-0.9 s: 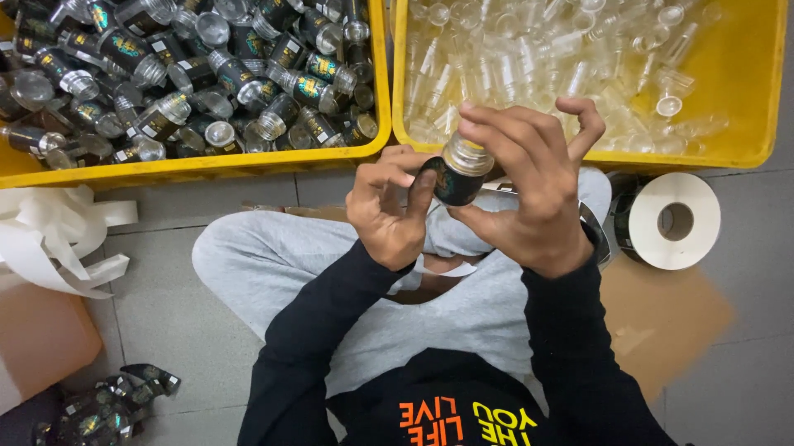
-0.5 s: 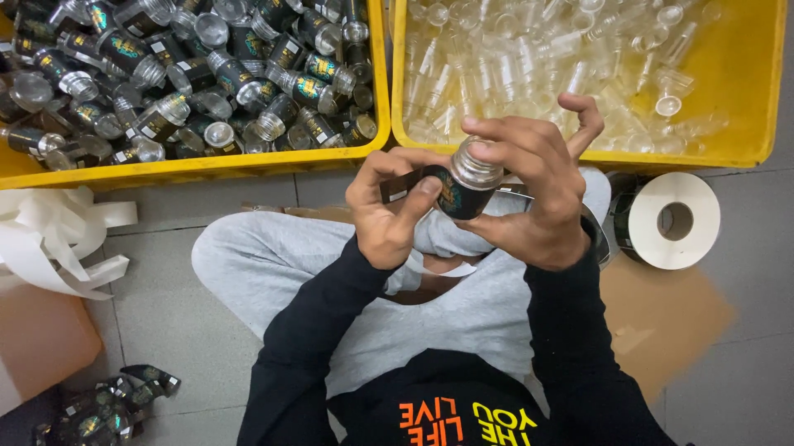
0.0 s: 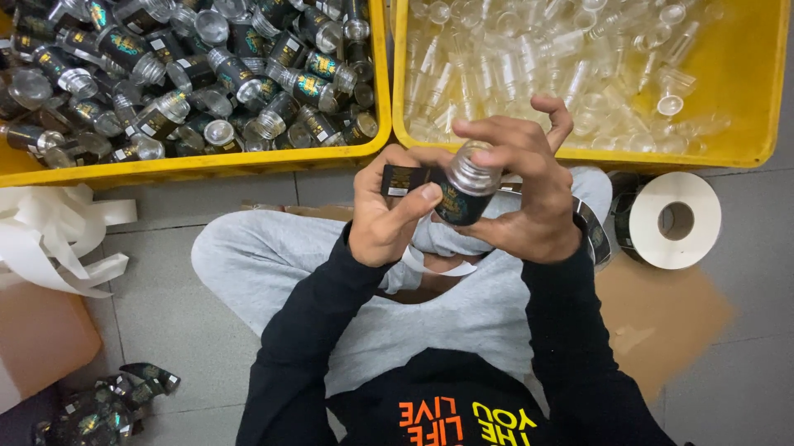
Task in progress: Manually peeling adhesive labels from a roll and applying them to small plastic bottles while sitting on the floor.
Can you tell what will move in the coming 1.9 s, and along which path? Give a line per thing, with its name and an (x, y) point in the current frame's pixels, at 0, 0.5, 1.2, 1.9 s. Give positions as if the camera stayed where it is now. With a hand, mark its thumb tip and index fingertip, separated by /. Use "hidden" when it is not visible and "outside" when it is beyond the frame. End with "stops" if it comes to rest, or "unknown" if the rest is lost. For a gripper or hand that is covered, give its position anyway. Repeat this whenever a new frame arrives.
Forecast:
small clear plastic bottle: (469, 183) (464, 173) (466, 185) (457, 209)
black printed adhesive label: (437, 188) (441, 189) (435, 189) (437, 210)
left hand: (430, 199)/(414, 185) (449, 195)/(423, 190) (404, 178)/(420, 155) (427, 195)/(413, 187)
right hand: (429, 209)/(470, 162) (442, 190)/(455, 135) (437, 206)/(455, 155) (410, 237)/(442, 194)

